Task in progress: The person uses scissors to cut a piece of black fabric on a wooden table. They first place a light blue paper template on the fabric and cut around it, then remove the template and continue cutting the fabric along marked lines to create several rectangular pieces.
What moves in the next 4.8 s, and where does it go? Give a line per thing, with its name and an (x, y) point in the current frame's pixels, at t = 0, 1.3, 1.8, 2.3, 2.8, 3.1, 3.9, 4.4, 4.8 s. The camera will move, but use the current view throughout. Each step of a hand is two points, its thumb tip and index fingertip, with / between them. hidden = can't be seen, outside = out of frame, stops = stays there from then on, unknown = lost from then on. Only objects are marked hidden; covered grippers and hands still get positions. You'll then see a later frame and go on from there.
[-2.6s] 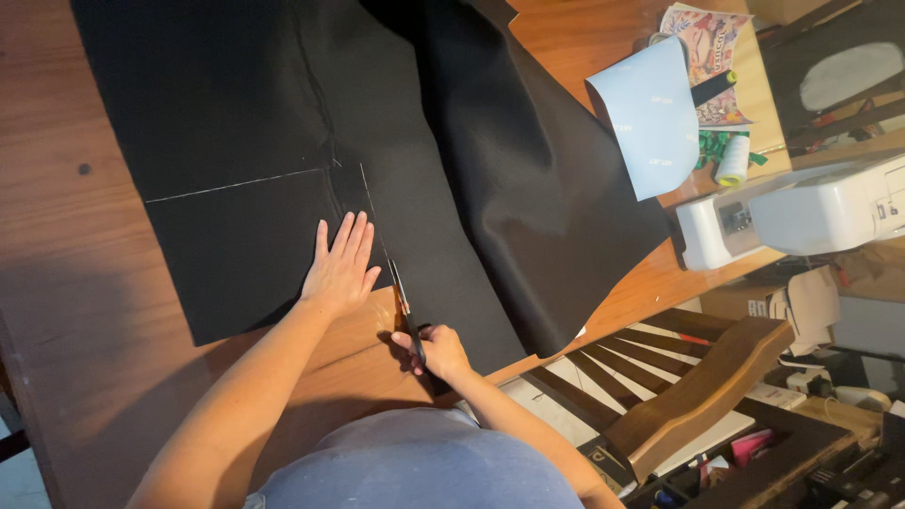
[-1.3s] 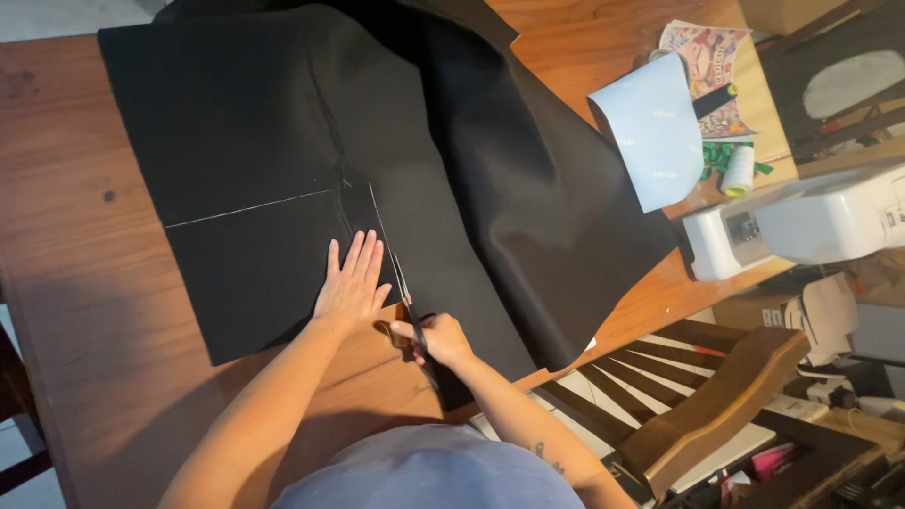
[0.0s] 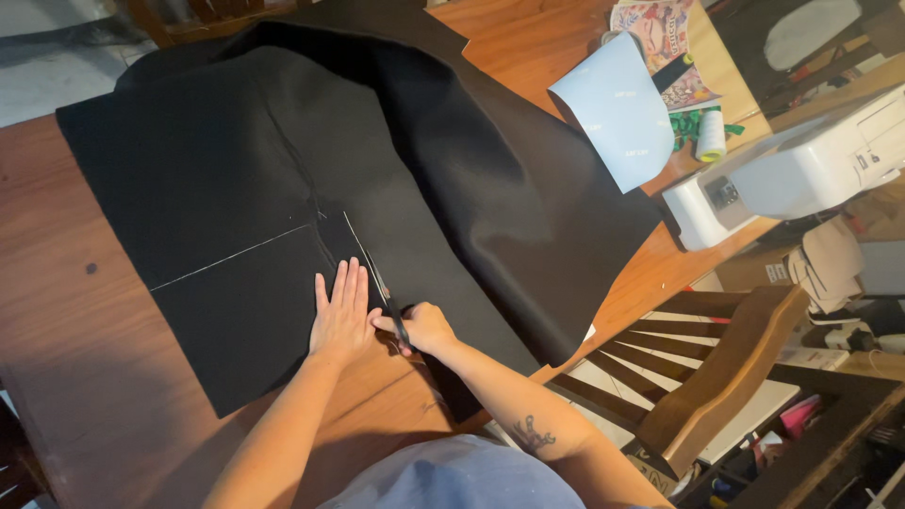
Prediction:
black-handled scissors: (387, 297) (370, 266) (366, 259) (360, 247) (355, 232) (368, 217) (368, 198) (352, 204) (333, 209)
left hand: (380, 309)/(364, 268) (377, 312)/(359, 269) (378, 310)/(360, 271) (377, 310)/(360, 270) (377, 310)/(361, 270) (385, 314)/(375, 269) (393, 327)/(382, 274) stops
right hand: (385, 328)/(393, 345) (367, 291)/(379, 313) (361, 277)/(372, 295) (356, 265)/(366, 283) (355, 261)/(366, 274) (374, 243)/(404, 238) (395, 217)/(412, 195) (382, 221)/(397, 196) (358, 229)/(378, 200)

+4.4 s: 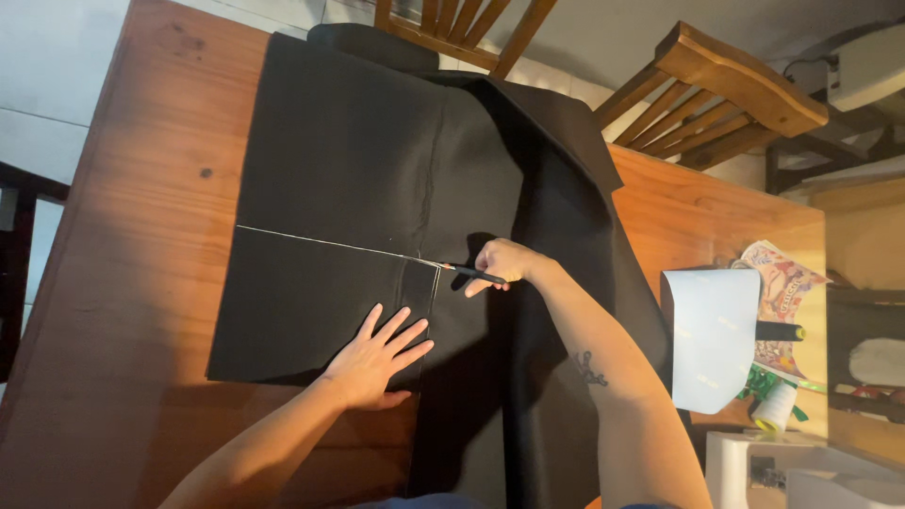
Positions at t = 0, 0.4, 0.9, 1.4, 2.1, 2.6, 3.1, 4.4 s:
black-handled scissors: (451, 267) (435, 263) (411, 260) (397, 255) (363, 247) (342, 244) (319, 242) (283, 233)
right hand: (466, 300)/(492, 287) (444, 296)/(476, 281) (425, 293)/(455, 281) (412, 283)/(442, 273) (373, 279)/(412, 261) (350, 275)/(391, 247) (329, 273)/(368, 246) (295, 263)/(337, 245)

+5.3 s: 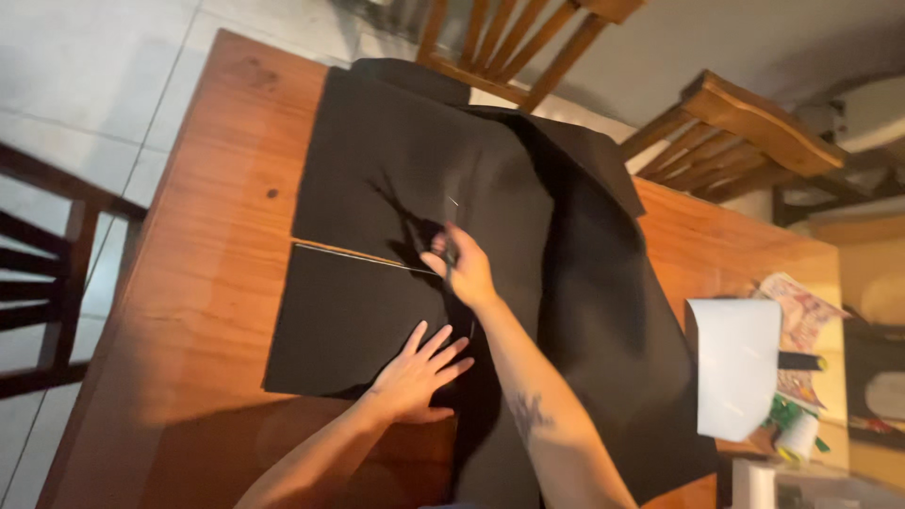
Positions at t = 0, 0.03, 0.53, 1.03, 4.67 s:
black-handled scissors: (450, 240) (466, 240) (460, 394) (456, 443) (701, 159)
large black fabric sheet: (509, 262) (509, 262) (509, 262) (509, 262) (410, 270)
left hand: (453, 416)/(473, 360) (455, 414)/(473, 360) (308, 322)/(271, 302) (282, 321)/(256, 317) (126, 348)/(101, 342)
right hand: (423, 257)/(443, 222) (438, 264)/(460, 235) (457, 402)/(482, 391) (461, 484)/(484, 453) (663, 182)/(677, 178)

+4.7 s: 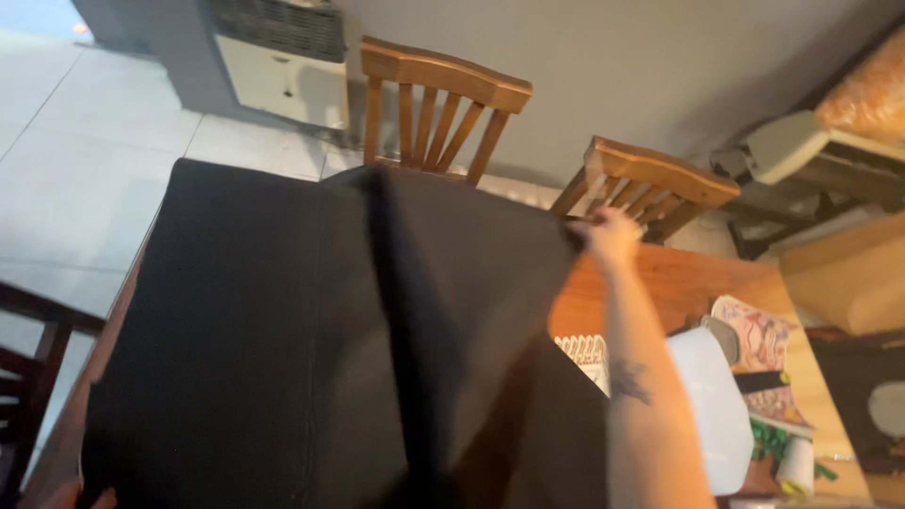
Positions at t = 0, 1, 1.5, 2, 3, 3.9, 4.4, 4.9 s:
black-handled scissors: (597, 201) (444, 459) outside outside outside outside outside outside
large black fabric sheet: (375, 346) (423, 372) stops
rectangular black fabric piece: hidden (103, 417) (107, 413) (66, 426) (68, 435) outside (426, 436) (451, 432)
left hand: (76, 457)/(52, 455) (122, 465)/(104, 478) (119, 469)/(91, 475) (103, 488)/(75, 501) (83, 461)/(97, 457) outside (354, 344)/(354, 353) (368, 475)/(370, 434)
right hand: (572, 225)/(584, 220) (448, 487)/(466, 468) outside outside outside outside outside outside

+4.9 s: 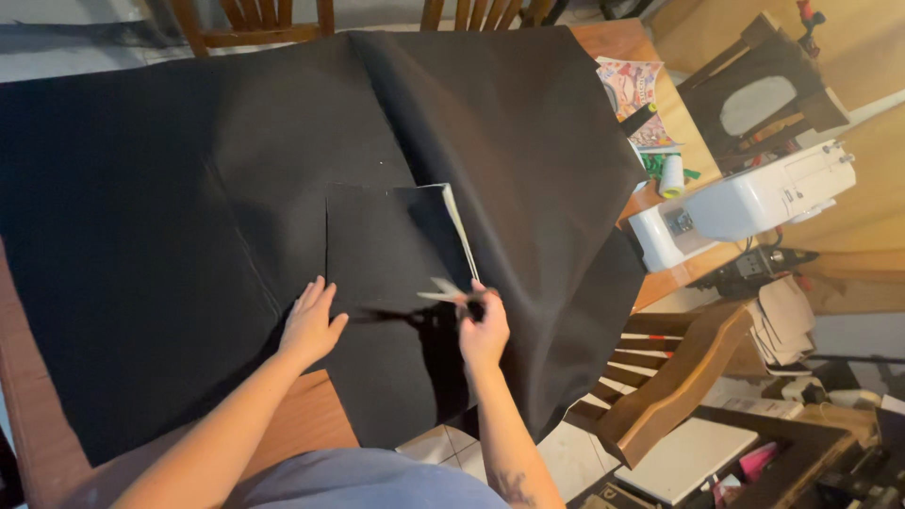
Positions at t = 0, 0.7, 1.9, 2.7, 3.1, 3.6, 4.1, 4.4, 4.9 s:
black-handled scissors: (461, 298) (453, 249) (305, 299) (297, 318) (294, 319) (295, 323) (344, 418) (339, 423) (328, 393)
large black fabric sheet: (346, 191) (346, 191) (325, 220) (305, 227) (304, 226) (299, 216) stops
left hand: (346, 315)/(333, 287) (358, 273)/(332, 261) (109, 399)/(95, 403) (105, 424)/(98, 428) (106, 430)/(98, 437) (104, 421)/(68, 422) (285, 350)/(288, 312) (293, 353)/(295, 313) (294, 352)/(295, 312)
right hand: (458, 304)/(470, 296) (469, 279)/(480, 258) (322, 328)/(326, 314) (299, 354)/(319, 338) (296, 357)/(317, 340) (308, 352)/(321, 335) (335, 446)/(352, 462) (326, 447)/(342, 467) (309, 423)/(327, 440)

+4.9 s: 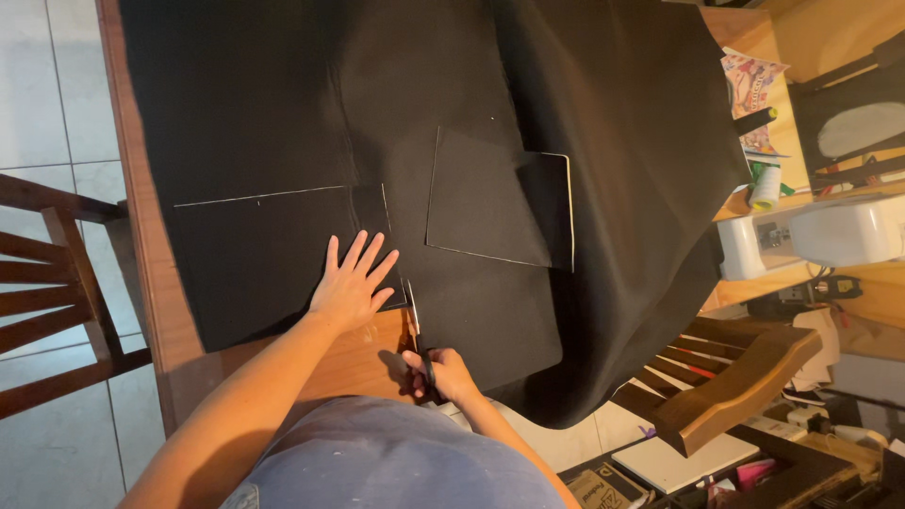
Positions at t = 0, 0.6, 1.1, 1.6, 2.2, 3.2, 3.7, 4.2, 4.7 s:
black-handled scissors: (419, 334) (418, 331) (414, 323) (412, 313) (408, 296) (401, 265) (397, 248) (394, 234) (392, 222)
right hand: (399, 357)/(412, 376) (404, 356)/(416, 378) (396, 347)/(412, 367) (406, 344)/(407, 359) (400, 325)/(406, 343) (391, 295)/(398, 315) (384, 274)/(393, 299) (384, 258)/(390, 283) (379, 244)/(384, 271)

